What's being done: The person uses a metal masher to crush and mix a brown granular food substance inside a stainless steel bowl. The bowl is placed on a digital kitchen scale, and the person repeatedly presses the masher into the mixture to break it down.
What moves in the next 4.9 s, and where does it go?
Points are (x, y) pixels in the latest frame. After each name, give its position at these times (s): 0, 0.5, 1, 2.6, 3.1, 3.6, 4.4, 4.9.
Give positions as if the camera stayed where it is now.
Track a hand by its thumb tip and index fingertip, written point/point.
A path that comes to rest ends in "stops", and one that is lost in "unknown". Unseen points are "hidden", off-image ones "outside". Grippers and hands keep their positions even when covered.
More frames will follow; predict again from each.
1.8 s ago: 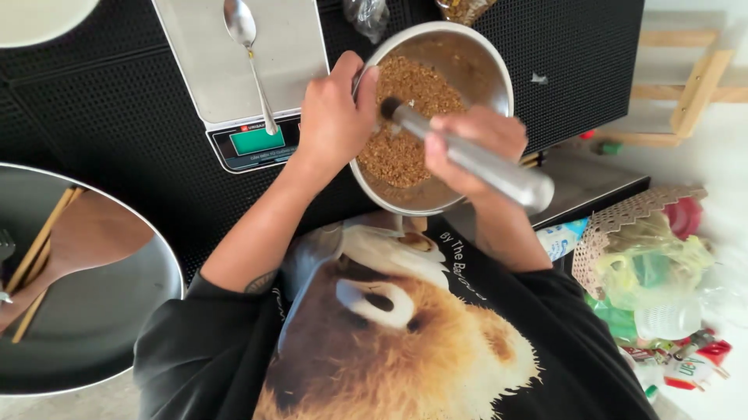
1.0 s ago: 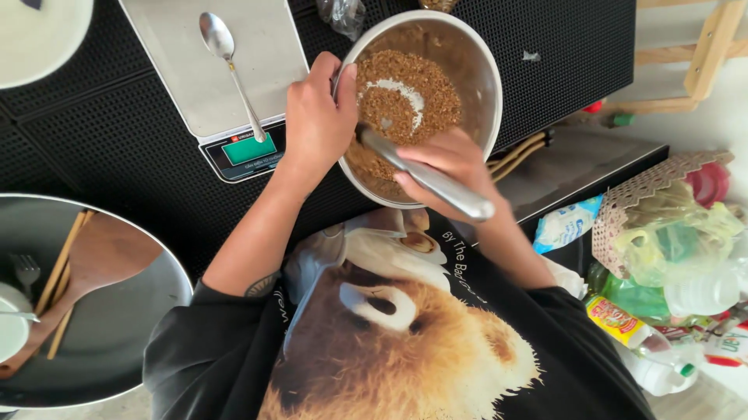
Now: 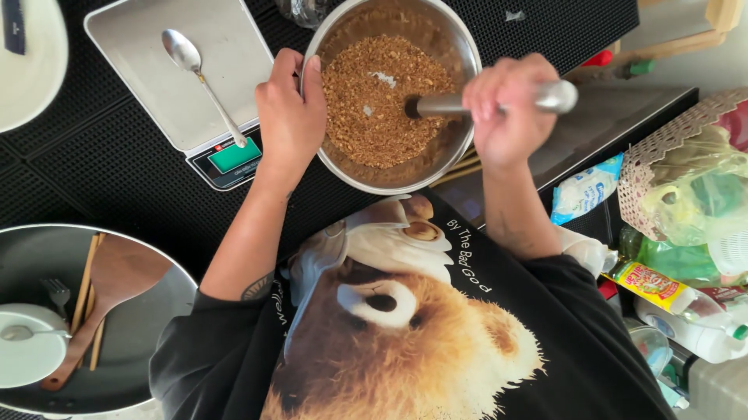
metal masher with black tip: (489, 103) (446, 96) (450, 91) (447, 71) (424, 118) (385, 127) (400, 119) (400, 127)
left hand: (313, 59)/(306, 82) (314, 60)/(308, 79) (311, 63)/(307, 79) (315, 63)/(306, 78) (314, 64)/(305, 78) (314, 64)/(306, 80) (316, 65)/(313, 48) (316, 67)/(310, 48)
right hand: (503, 82)/(502, 102) (508, 103)/(452, 118) (531, 100)/(462, 103) (463, 51)/(459, 90) (458, 115)/(445, 134) (372, 126)/(390, 148) (411, 102)/(421, 136) (419, 118)/(429, 140)

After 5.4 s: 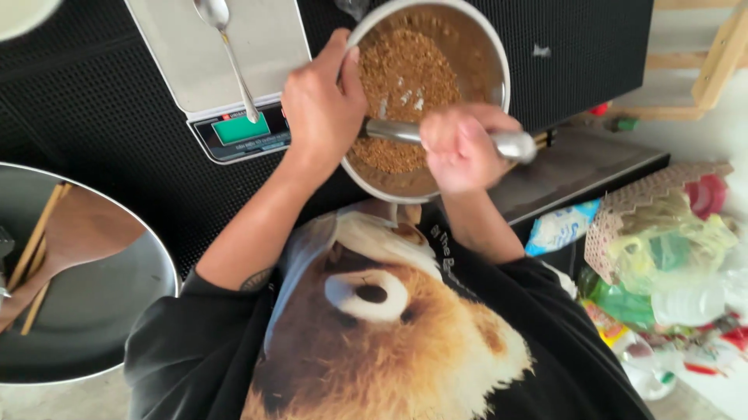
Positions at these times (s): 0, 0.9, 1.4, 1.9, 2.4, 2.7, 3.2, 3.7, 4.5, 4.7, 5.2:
metal masher with black tip: (444, 136) (443, 139) (459, 135) (479, 130) (466, 112) (481, 94) (474, 91) (453, 94) (479, 76) stops
right hand: (470, 125)/(469, 150) (469, 135)/(470, 167) (494, 124)/(495, 149) (515, 107)/(509, 137) (511, 61)/(507, 100) (520, 45)/(514, 83) (520, 32)/(512, 74) (502, 33)/(501, 69) (512, 29)/(507, 69) (514, 30)/(509, 71) (518, 33)/(512, 70)

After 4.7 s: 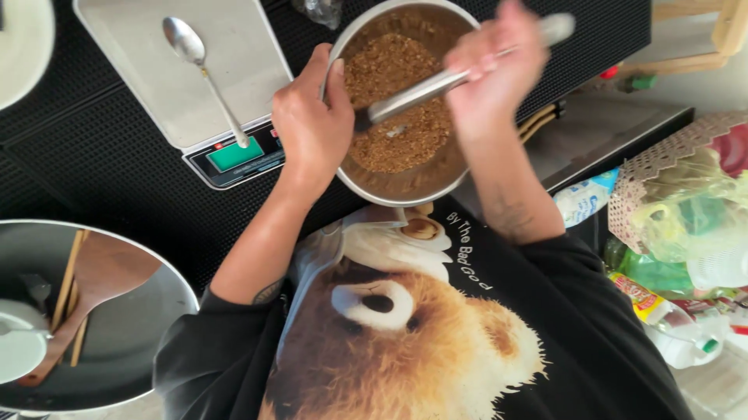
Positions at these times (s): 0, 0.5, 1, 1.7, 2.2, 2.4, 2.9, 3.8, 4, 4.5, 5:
metal masher with black tip: (460, 75) (465, 71) (455, 82) (438, 93) (449, 76) (441, 81) (463, 65) (462, 82) (453, 86) (465, 76) (469, 65)
left hand: (335, 66)/(332, 47) (337, 66)/(332, 46) (335, 67)/(330, 46) (337, 66)/(332, 47) (339, 66)/(332, 44) (340, 64)/(336, 44) (337, 65)/(336, 47) (327, 81)/(333, 60) (329, 80)/(333, 59) (329, 81)/(333, 60) (332, 78)/(340, 61)
right hand: (491, 14)/(491, 59) (495, 17)/(494, 57) (495, 19)/(497, 59) (480, 26)/(487, 60) (481, 13)/(486, 54) (480, 12)/(483, 55) (490, 13)/(495, 52) (494, 30)/(497, 70) (491, 32)/(494, 70) (497, 27)/(498, 66) (507, 22)/(503, 61)

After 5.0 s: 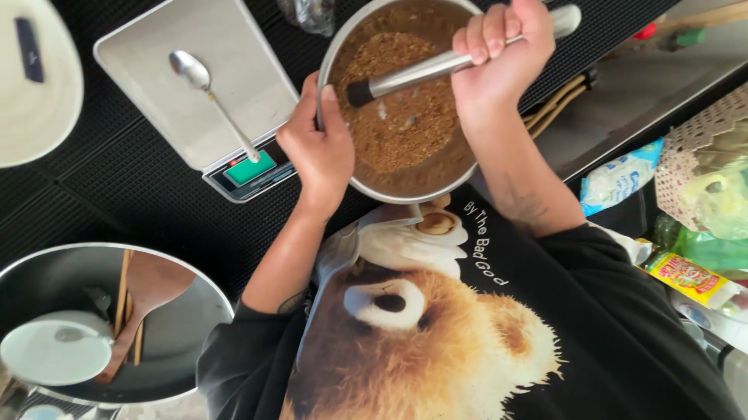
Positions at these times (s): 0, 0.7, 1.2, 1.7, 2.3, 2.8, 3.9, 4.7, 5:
metal masher with black tip: (462, 58) (457, 80) (443, 86) (450, 83) (441, 88) (457, 74) (437, 78) (503, 53) (456, 116)
right hand: (496, 9)/(497, 50) (501, 16)/(499, 58) (476, 25)/(485, 63) (485, 15)/(489, 60) (480, 27)/(482, 61) (489, 17)/(495, 56) (482, 13)/(481, 56) (539, 33)/(530, 42) (457, 92)/(461, 115)

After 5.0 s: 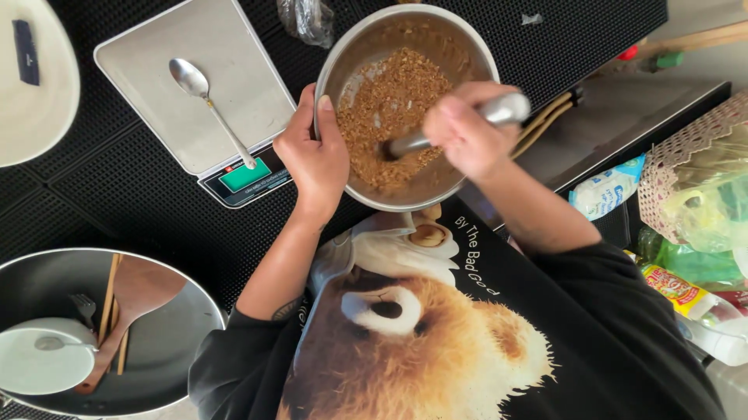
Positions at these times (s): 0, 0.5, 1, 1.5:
metal masher with black tip: (453, 129) (451, 97) (470, 84) (464, 89)
right hand: (455, 107)/(458, 129) (488, 50)/(485, 94) (508, 36)/(504, 74) (505, 36)/(499, 78)

